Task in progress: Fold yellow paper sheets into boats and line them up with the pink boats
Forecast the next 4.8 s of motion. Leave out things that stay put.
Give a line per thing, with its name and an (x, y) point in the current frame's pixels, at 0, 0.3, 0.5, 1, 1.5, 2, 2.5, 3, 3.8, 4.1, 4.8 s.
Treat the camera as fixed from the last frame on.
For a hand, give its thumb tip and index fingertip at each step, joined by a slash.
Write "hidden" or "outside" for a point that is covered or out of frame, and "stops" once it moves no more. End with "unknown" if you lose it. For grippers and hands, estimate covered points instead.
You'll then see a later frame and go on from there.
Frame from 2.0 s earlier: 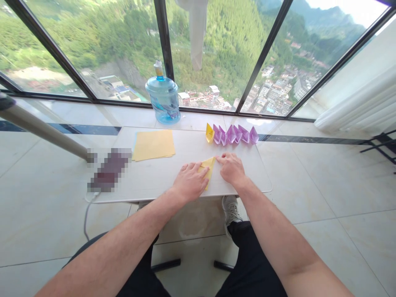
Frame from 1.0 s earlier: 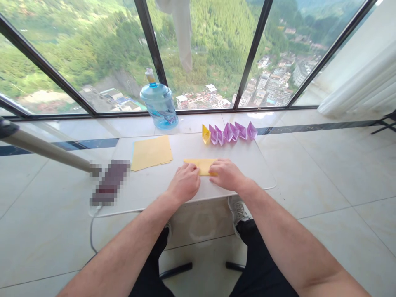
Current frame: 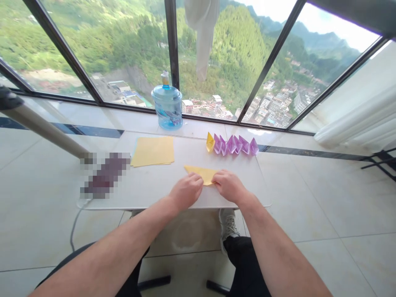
left hand: (201, 185)/(200, 191) (202, 190)/(204, 192) (201, 190)/(205, 190) (199, 191)/(203, 190) (199, 191)/(203, 190) (198, 190)/(208, 182) (198, 191)/(209, 181) (198, 191)/(208, 181) (198, 190)/(208, 184) (200, 191)/(209, 182) (200, 185)/(204, 185)
right hand: (215, 183)/(212, 186) (217, 179)/(215, 180) (217, 175)/(215, 177) (214, 173)/(210, 175) (210, 171)/(209, 172) (209, 172)/(208, 173) (209, 172)/(208, 173) (210, 173)/(210, 172) (217, 170)/(219, 170) (210, 174)/(213, 174) (210, 176)/(211, 177)

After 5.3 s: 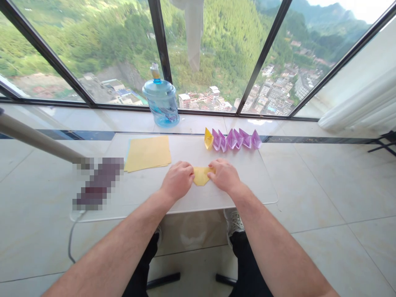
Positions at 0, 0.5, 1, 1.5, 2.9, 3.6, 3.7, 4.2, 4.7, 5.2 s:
yellow folded paper: (200, 176) (201, 178) (201, 178) (201, 179) (202, 182) (202, 184) (203, 184) (202, 184) (203, 184) (205, 182)
left hand: (193, 174)/(194, 177) (194, 178)/(196, 172) (193, 178)/(197, 173) (193, 178)/(197, 173) (192, 175)/(197, 176) (192, 181)/(197, 181) (196, 181)/(196, 182) (197, 180)/(198, 181) (197, 181)/(198, 182) (199, 187)/(202, 179)
right hand: (209, 173)/(209, 169) (209, 175)/(206, 171) (209, 176)/(205, 172) (209, 175)/(204, 172) (209, 174)/(207, 176) (212, 178)/(206, 178) (211, 178)/(208, 179) (209, 178)/(207, 180) (211, 181)/(210, 182) (212, 179)/(211, 179)

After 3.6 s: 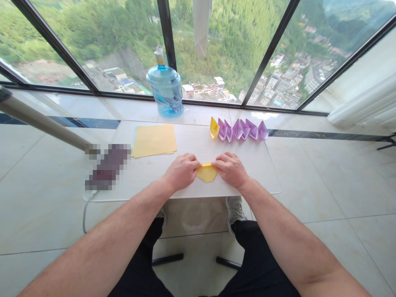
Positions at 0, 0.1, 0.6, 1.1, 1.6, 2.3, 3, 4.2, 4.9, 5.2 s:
left hand: (197, 169)/(202, 169) (201, 169)/(201, 170) (202, 167)/(203, 169) (202, 169)/(203, 170) (204, 175)/(207, 167) (205, 173)/(205, 165) (204, 174)/(206, 162) (203, 178)/(203, 167) stops
right hand: (217, 166)/(211, 166) (216, 166)/(213, 167) (214, 167)/(212, 169) (216, 169)/(215, 171) (217, 167)/(216, 168) (217, 170)/(214, 166) (220, 166)/(218, 159) (215, 172)/(209, 163) (226, 168)/(225, 166) (228, 165)/(226, 157)

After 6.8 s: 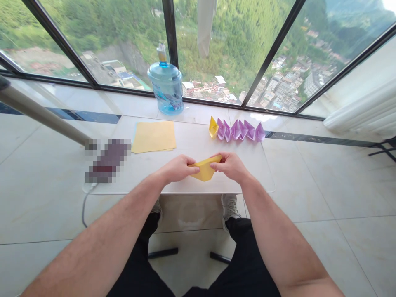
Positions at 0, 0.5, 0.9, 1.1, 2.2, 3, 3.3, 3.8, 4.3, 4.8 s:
yellow folded paper: (205, 169) (204, 172) (203, 175) stops
left hand: (200, 170)/(197, 174) (198, 169)/(199, 170) (197, 168)/(200, 166) (197, 168)/(201, 167) (195, 173)/(200, 168) (194, 173)/(199, 173) (197, 180)/(199, 178) (206, 189)/(207, 172) (208, 197)/(204, 173) (213, 194)/(205, 173)
right hand: (210, 165)/(209, 160) (213, 166)/(214, 165) (211, 169)/(208, 166) (210, 168)/(206, 166) (217, 170)/(208, 169) (216, 171)/(210, 173) (213, 176)/(211, 175) (208, 179)/(205, 172) (210, 179)/(205, 170) (211, 178)/(209, 169)

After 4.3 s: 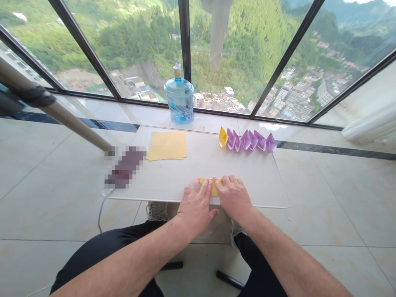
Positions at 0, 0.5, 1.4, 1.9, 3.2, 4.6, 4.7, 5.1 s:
yellow folded paper: (212, 186) (214, 186) (217, 177) (211, 173) (210, 169) (213, 166) (212, 167) (209, 168)
left hand: (217, 208)/(213, 183) (223, 206)/(215, 182) (218, 185)/(218, 171) (208, 179)/(207, 166) (216, 164)/(207, 165) (218, 167)/(217, 161) (212, 168)/(216, 163) (210, 167)/(211, 155)
right hand: (219, 189)/(215, 179) (221, 188)/(218, 179) (225, 176)/(225, 175) (219, 176)/(219, 175) (209, 171)/(210, 170) (214, 167)/(213, 166) (215, 166)/(213, 167) (218, 167)/(209, 155)

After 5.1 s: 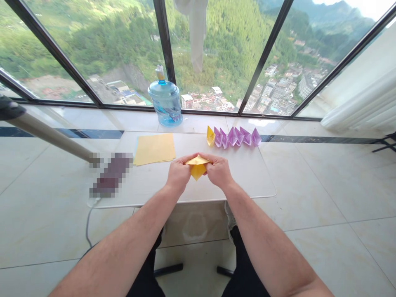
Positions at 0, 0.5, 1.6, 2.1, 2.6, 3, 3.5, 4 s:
yellow folded paper: (197, 167) (197, 162) (195, 169) (195, 174) (195, 173) (193, 174) (190, 163) (189, 160)
left hand: (198, 166)/(199, 154) (189, 154)/(196, 149) (196, 160)/(197, 156) (195, 162)/(199, 159) (196, 166)/(199, 161) (198, 167)/(198, 162) (193, 163)/(190, 154) (190, 160)/(187, 151)
right hand: (206, 165)/(196, 155) (204, 165)/(196, 153) (199, 164)/(197, 163) (200, 166)/(194, 165) (200, 167)/(192, 167) (198, 169)/(192, 170) (200, 168)/(194, 158) (198, 163)/(200, 159)

